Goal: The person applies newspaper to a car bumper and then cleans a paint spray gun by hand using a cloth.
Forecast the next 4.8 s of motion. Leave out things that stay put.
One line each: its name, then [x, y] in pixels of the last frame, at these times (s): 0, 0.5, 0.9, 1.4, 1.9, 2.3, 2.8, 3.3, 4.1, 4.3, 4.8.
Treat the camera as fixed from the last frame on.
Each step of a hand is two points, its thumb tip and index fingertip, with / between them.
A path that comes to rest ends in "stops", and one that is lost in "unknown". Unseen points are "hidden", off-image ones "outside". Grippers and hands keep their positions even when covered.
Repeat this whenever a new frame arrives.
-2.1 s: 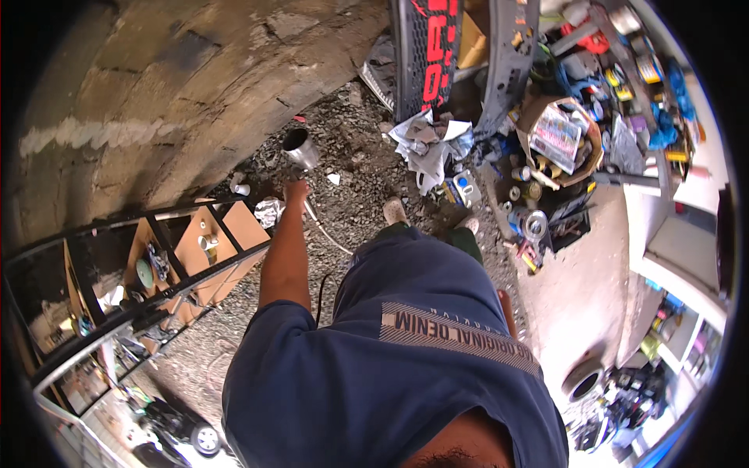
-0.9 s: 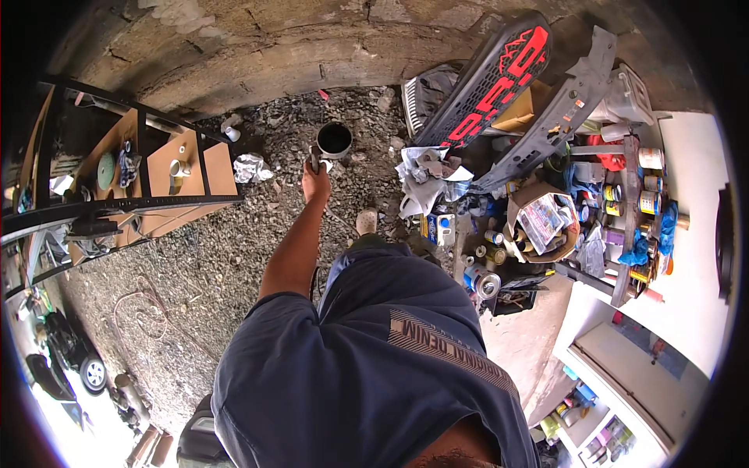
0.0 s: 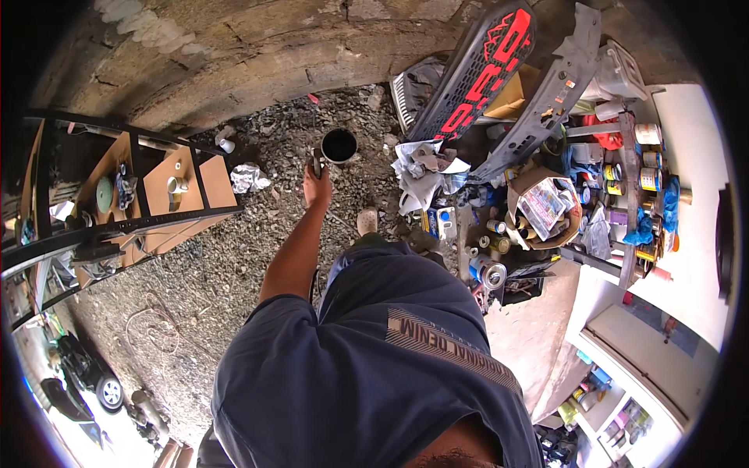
metal paint spray gun with cup and hose: [332, 152] [334, 151] [329, 149] [303, 140] [298, 137] [298, 138] [304, 185] [313, 298] [349, 308] [309, 298] [385, 243]
left hand: [325, 167]/[311, 159] [327, 167]/[313, 158] [324, 164]/[310, 157] [310, 157]/[295, 154] [304, 153]/[293, 148] [300, 157]/[292, 151] [302, 207]/[292, 194] [319, 313]/[299, 301] [350, 321]/[331, 311] [300, 304]/[283, 298] [371, 244]/[369, 231]
right hand: [472, 305]/[470, 304] [471, 307]/[470, 307] [462, 313]/[463, 310] [462, 307]/[462, 308] [445, 312]/[446, 313] [443, 311]/[444, 312] [467, 303]/[467, 303] [473, 315]/[477, 311] [438, 322]/[442, 311] [436, 284]/[448, 269] [436, 229]/[456, 217]

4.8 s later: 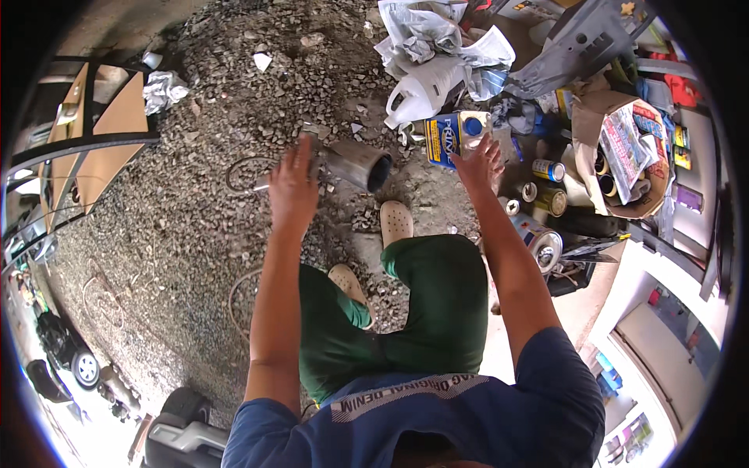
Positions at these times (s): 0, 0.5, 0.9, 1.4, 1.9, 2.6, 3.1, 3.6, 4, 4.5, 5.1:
metal paint spray gun with cup and hose: [343, 163] [373, 206] [377, 154] [395, 168] [405, 176] [410, 163] [336, 106] [322, 111] [330, 122] [336, 146] [327, 146]
blue and yellow Prime thinner can: [458, 139] [456, 144] [452, 188] [442, 219] [454, 230] [459, 214] [468, 185] [469, 212] [456, 210] stops
round metal spray gun cup lid: [545, 252] [545, 252] [545, 252] [545, 252] [545, 252] [545, 252] [545, 252] [545, 252] [543, 239] [548, 218] [298, 178]
left hand: [310, 165]/[304, 133] [353, 200]/[365, 178] [359, 162]/[347, 137] [373, 170]/[372, 142] [381, 171]/[386, 147] [391, 170]/[387, 143] [332, 135]/[315, 118] [319, 137]/[297, 125] [322, 144]/[303, 124] [318, 166]/[299, 143] [317, 168]/[296, 147]
right hand: [454, 154]/[491, 135] [462, 154]/[494, 129] [479, 209]/[466, 166] [465, 228]/[438, 197] [476, 251]/[453, 217] [474, 234]/[476, 198] [474, 202]/[504, 178] [464, 233]/[498, 216] [537, 236]/[562, 235] [551, 214]/[562, 201] [322, 184]/[330, 171]

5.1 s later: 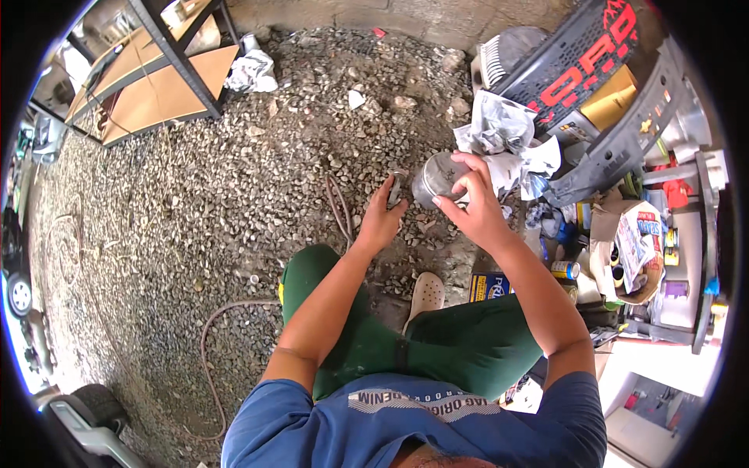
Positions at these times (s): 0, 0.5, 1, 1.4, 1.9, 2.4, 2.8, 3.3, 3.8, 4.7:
metal paint spray gun with cup and hose: [421, 186] [420, 198] [324, 135] [346, 117] [421, 97] [434, 109] [450, 132] [443, 108] [451, 102] [444, 112]
round metal spray gun cup lid: [445, 175] [438, 196] [332, 105] [345, 86] [439, 35] [433, 58] [438, 82] [433, 67] [449, 59] [427, 69]
left hand: [405, 202]/[389, 176] [413, 213]/[400, 186] [324, 160]/[317, 155] [345, 147]/[338, 144] [343, 137]/[333, 124] [308, 186]/[307, 184] [317, 178]/[318, 175] [309, 177]/[310, 177] [315, 179]/[310, 176] [314, 179]/[320, 177]
right hand: [441, 201]/[458, 189] [432, 205]/[433, 181] [478, 187]/[491, 155] [418, 185]/[419, 156] [416, 166]/[405, 150] [441, 167]/[430, 157] [468, 183]/[459, 171] [466, 161]/[454, 153] [462, 140]/[452, 136] [460, 149]/[449, 144]

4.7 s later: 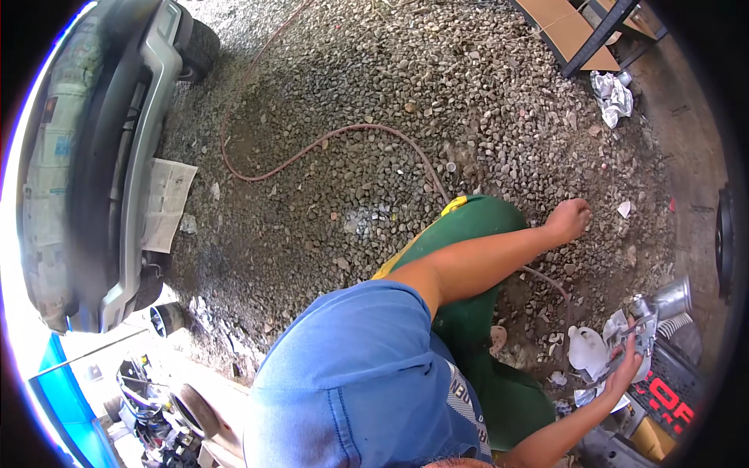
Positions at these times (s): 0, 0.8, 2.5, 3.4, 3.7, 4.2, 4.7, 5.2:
metal paint spray gun with cup and hose: [655, 311] [664, 312] [649, 325] [659, 313] [666, 325] [665, 330] [659, 329] [656, 323]
round metal spray gun cup lid: [686, 294] [693, 301] hidden [685, 300] [692, 316] [689, 327] [682, 327] [679, 319]
left hand: [587, 213]/[586, 215] [591, 195]/[587, 218] [599, 220]/[594, 236] [587, 210]/[583, 224] [587, 207]/[586, 221] [586, 206]/[584, 220] [583, 205]/[582, 218] [581, 199]/[580, 212]
right hand: [634, 334]/[633, 323] [641, 331]/[638, 321] [638, 342]/[634, 335] [634, 324]/[625, 323] [644, 324]/[639, 329] [646, 323]/[638, 327] [639, 319]/[630, 325] [637, 313]/[629, 316]

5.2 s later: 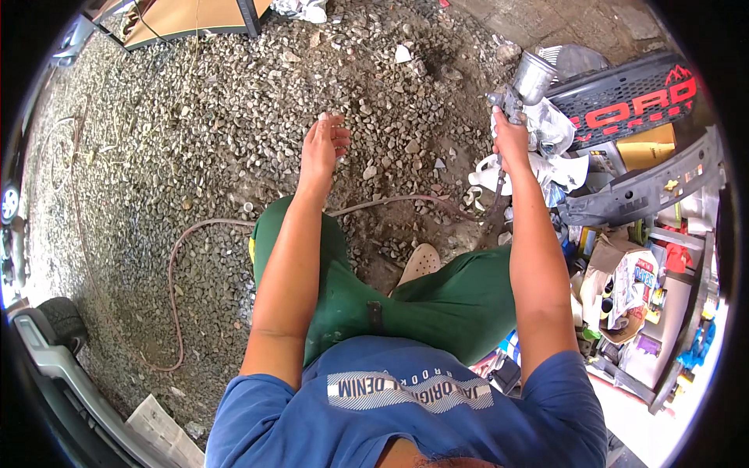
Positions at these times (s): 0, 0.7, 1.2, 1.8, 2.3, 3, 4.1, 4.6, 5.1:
metal paint spray gun with cup and hose: [523, 92] [526, 86] [532, 86] [534, 92] [537, 92] [538, 98] stops
round metal spray gun cup lid: [540, 63] [548, 59] [554, 59] [553, 64] [559, 72] [558, 81] [559, 75] [557, 74] [553, 71]
left hand: [324, 116]/[343, 120] [325, 117]/[343, 121] [330, 117]/[347, 121] [327, 113]/[346, 119] [440, 138]/[435, 138] [503, 157]/[505, 164] [501, 164]/[507, 170] stops
right hand: [494, 109]/[493, 118] [502, 108]/[498, 110] [507, 109]/[502, 114] [506, 108]/[507, 115] [512, 108]/[512, 127] [514, 111]/[506, 121] [506, 113]/[504, 123] [506, 113]/[506, 123] [501, 113]/[505, 115]

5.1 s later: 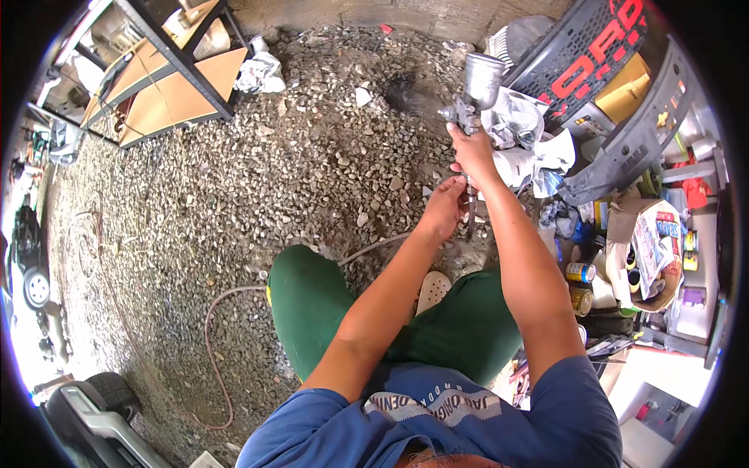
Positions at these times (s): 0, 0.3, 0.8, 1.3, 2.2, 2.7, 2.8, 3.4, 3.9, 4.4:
metal paint spray gun with cup and hose: [476, 97] [469, 97] [471, 82] [477, 86] [480, 86] [488, 82] [479, 83] [475, 82] [466, 81] [468, 85]
round metal spray gun cup lid: [485, 61] [478, 59] [480, 43] [489, 44] [495, 51] [504, 47] [495, 46] [493, 44] [476, 43] [479, 46]
left hand: [463, 179]/[471, 181] [457, 178]/[466, 180] [404, 227]/[404, 229] [408, 233]/[403, 220] [412, 226]/[406, 222] [414, 225]/[408, 221] [412, 226]/[407, 222] [410, 248]/[404, 241] [402, 252]/[402, 239] [408, 248]/[400, 241]
right hand: [449, 127]/[458, 126] [444, 127]/[453, 127] [444, 116]/[451, 120] [453, 115]/[457, 125] [461, 106]/[462, 111] [471, 106]/[470, 110] [459, 107]/[460, 111] [458, 109]/[457, 114] [444, 113]/[446, 129] [450, 118]/[451, 127]

